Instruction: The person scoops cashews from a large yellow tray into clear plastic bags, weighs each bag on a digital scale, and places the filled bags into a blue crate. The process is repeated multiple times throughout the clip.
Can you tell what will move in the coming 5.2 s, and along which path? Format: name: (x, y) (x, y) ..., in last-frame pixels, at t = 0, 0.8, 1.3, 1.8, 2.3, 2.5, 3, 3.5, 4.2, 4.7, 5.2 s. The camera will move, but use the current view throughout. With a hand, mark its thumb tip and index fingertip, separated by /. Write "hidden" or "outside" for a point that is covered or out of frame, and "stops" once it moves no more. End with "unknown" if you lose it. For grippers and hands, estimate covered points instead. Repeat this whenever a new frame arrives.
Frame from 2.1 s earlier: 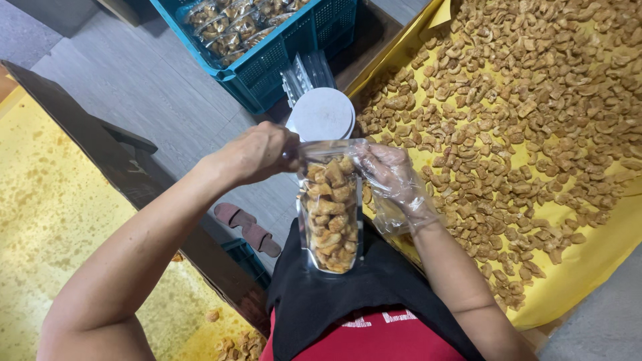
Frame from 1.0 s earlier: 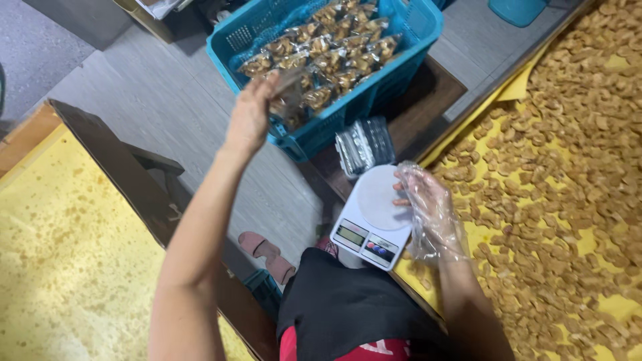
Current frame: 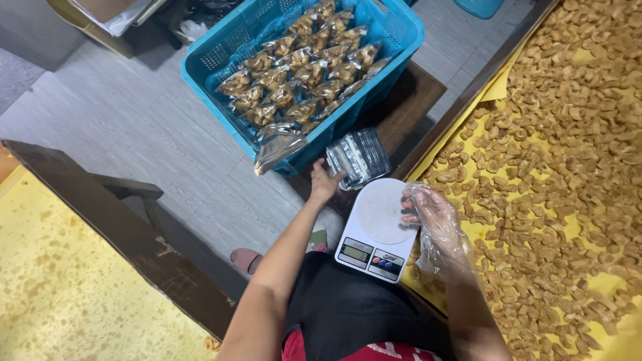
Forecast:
empty clear plastic pouch: hidden (306, 237) outside outside outside outside outside outside outside outside outside
left hand: (346, 170)/(322, 156) (298, 247)/(301, 244) outside outside outside outside outside outside outside outside outside
right hand: (419, 196)/(410, 189) (355, 239)/(343, 229) outside outside outside outside outside outside outside outside outside

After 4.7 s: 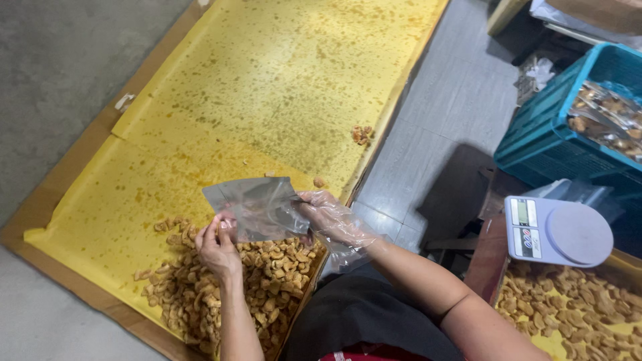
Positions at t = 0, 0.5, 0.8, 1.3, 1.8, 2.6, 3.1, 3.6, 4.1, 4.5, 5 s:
empty clear plastic pouch: (257, 209) (266, 216) (270, 219) (284, 209) (269, 202) (179, 287) (188, 316) (184, 313) (190, 305) (194, 290) (191, 301)
single round cashew piece: (319, 183) (319, 183) (319, 183) hidden hidden (306, 201) hidden hidden hidden hidden hidden
left hand: (223, 227)/(218, 218) (236, 216)/(238, 218) (236, 215)/(241, 212) (226, 218)/(237, 214) (208, 238)/(207, 233) (172, 316)/(160, 296) (176, 354)/(166, 334) (173, 352)/(162, 327) (181, 340)/(173, 323) (184, 319)/(175, 305) (180, 333)/(169, 315)
right hand: (292, 205)/(284, 212) (294, 213)/(281, 211) (302, 218)/(296, 217) (334, 201)/(325, 200) (293, 193)/(284, 192) (295, 186)/(312, 191) (255, 232)/(259, 237) (282, 216)/(286, 214) (276, 215)/(275, 215) (298, 208)/(301, 212) (263, 215)/(265, 216)

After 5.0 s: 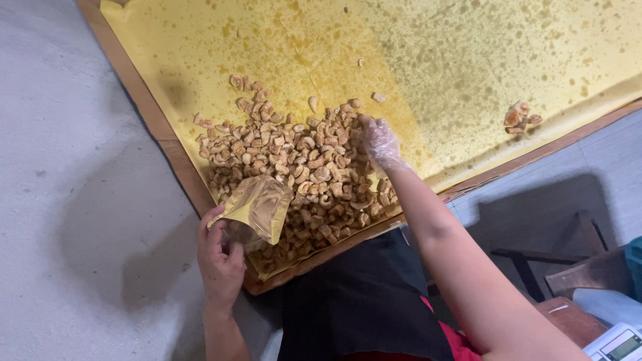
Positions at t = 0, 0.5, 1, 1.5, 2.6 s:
empty clear plastic pouch: (256, 212) (276, 203) (310, 194) (307, 200) (274, 214)
left hand: (233, 240)/(230, 215) (254, 231)/(252, 209) (285, 223)/(287, 202) (281, 227)/(282, 206) (293, 224)/(276, 199)
right hand: (362, 129)/(361, 126) (399, 139)/(386, 134) (476, 139)/(471, 142) (497, 130)/(501, 134) (371, 132)/(338, 140)

